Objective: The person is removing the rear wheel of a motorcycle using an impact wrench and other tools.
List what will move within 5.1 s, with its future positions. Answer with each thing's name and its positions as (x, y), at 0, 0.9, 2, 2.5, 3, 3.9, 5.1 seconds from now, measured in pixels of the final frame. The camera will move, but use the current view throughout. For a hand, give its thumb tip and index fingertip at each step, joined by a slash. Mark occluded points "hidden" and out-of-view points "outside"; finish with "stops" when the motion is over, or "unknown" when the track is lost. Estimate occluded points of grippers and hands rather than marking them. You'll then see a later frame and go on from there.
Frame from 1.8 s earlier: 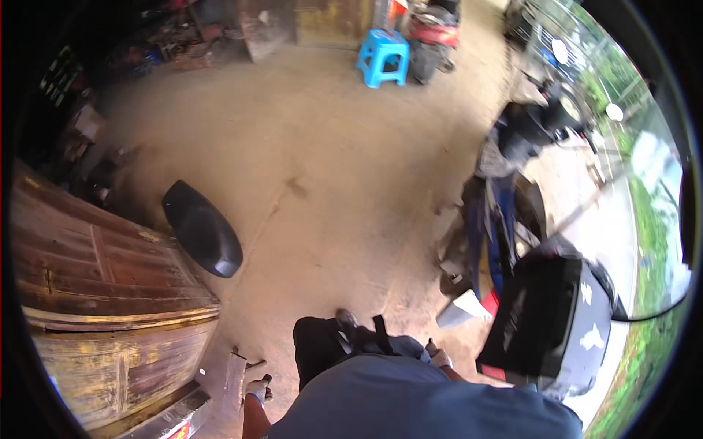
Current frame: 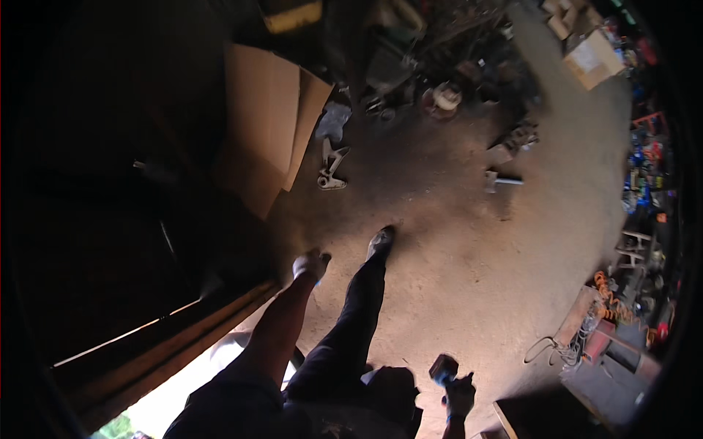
blue and black cordless impact wrench: (445, 372) (424, 206) hidden hidden hidden hidden hidden
left hand: (324, 256)/(315, 257) (331, 190)/(323, 186) (534, 175)/(529, 173) (603, 141)/(599, 141) (617, 107)/(614, 108) (618, 71)/(617, 74) (614, 72)/(612, 72)
right hand: (455, 381)/(468, 371) (422, 218)/(429, 200) (560, 325)/(549, 333) (603, 277)/(597, 283) (632, 197)/(631, 199) (638, 148)/(636, 148) (645, 111)/(645, 112)

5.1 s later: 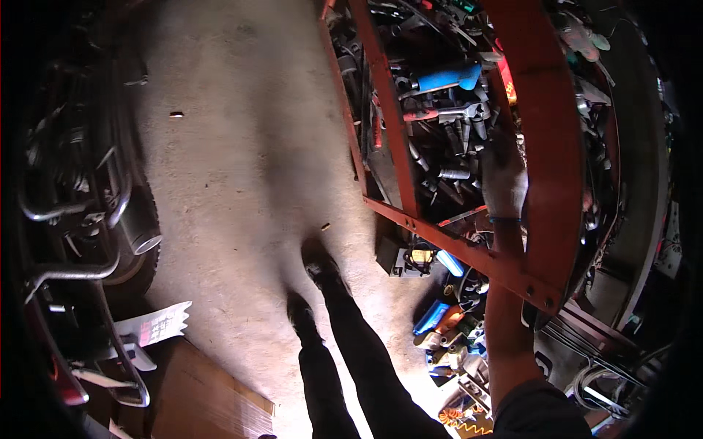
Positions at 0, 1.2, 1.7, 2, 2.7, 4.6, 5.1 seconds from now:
left hand: (267, 432)/(268, 429) (273, 374)/(276, 378) (273, 376)/(277, 380) (276, 377)/(280, 378) (277, 378)/(279, 377) (332, 300)/(335, 300) (332, 299)/(334, 299)
right hand: (483, 151)/(487, 144) (519, 180)/(521, 168) (478, 192)/(483, 177) (466, 199)/(468, 188) (462, 175)/(463, 164) (438, 149)/(438, 133) (466, 159)/(463, 140)

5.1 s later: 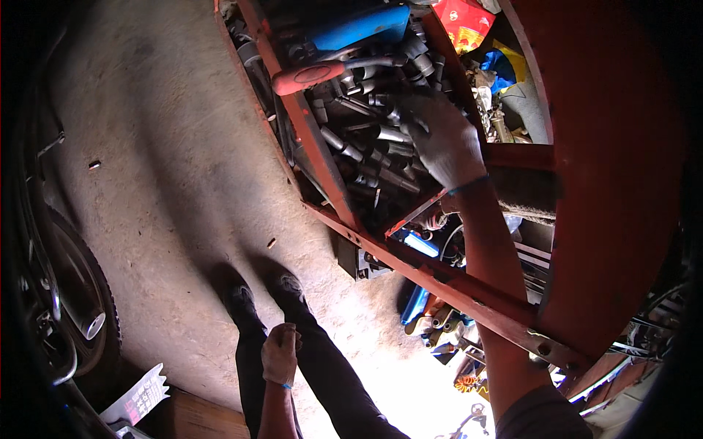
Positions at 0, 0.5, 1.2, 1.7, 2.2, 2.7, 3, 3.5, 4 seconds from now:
right hand: (410, 125)/(400, 101) (483, 134)/(483, 120) (450, 192)/(452, 171) (455, 158)/(465, 140) (478, 144)/(475, 132) (457, 134)/(458, 117) (450, 134)/(452, 113) (409, 178)/(396, 153) (425, 160)/(410, 131)

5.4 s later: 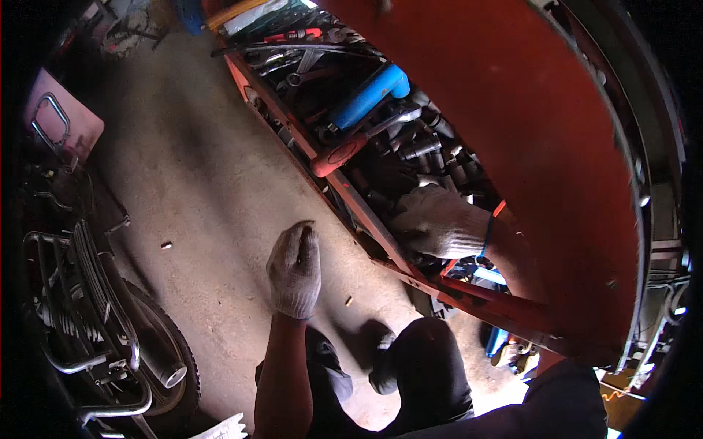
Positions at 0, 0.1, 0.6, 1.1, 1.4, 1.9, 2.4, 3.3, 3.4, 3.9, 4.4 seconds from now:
left hand: (309, 236)/(309, 230) (311, 232)/(310, 220) (361, 217)/(368, 206) (357, 214)/(365, 199) (362, 211)/(369, 195) (353, 209)/(357, 187) (345, 211)/(342, 186) (351, 211)/(353, 190) stops
right hand: (408, 247)/(395, 232) (393, 250)/(381, 237) (419, 230)/(409, 218) (405, 207)/(388, 195) (379, 212)/(365, 195) (374, 199)/(364, 180) (359, 191)/(349, 173) (414, 233)/(400, 204) (426, 251)/(409, 230) (440, 265)/(429, 247) (435, 236)/(427, 210)

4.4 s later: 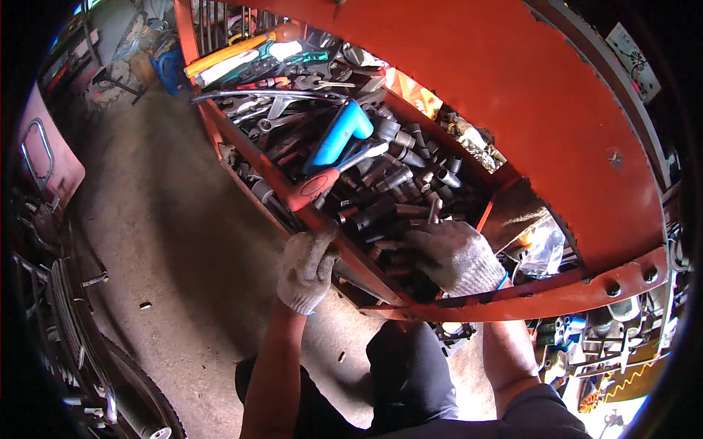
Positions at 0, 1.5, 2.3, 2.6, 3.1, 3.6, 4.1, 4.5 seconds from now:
dark steel socket: hidden hidden hidden hidden (451, 173) (435, 123) (439, 139) hidden
right hand: (423, 263)/(411, 238) (399, 253)/(379, 227) (401, 254)/(384, 232) (436, 251)/(422, 231) (467, 188)/(462, 169) (448, 117)/(444, 99) (452, 138)/(445, 124) (476, 161)/(468, 146)

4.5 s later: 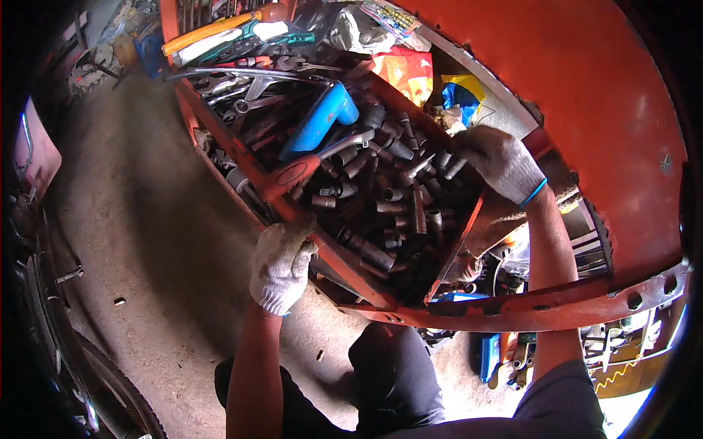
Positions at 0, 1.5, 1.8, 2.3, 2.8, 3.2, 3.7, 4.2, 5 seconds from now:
right hand: (466, 156)/(459, 139) (464, 184)/(454, 164) (467, 154)/(454, 141) (462, 160)/(456, 150) (463, 205)/(449, 175) (434, 210)/(421, 192) (427, 188)/(410, 171) (457, 188)/(452, 171) (459, 253)/(445, 225)

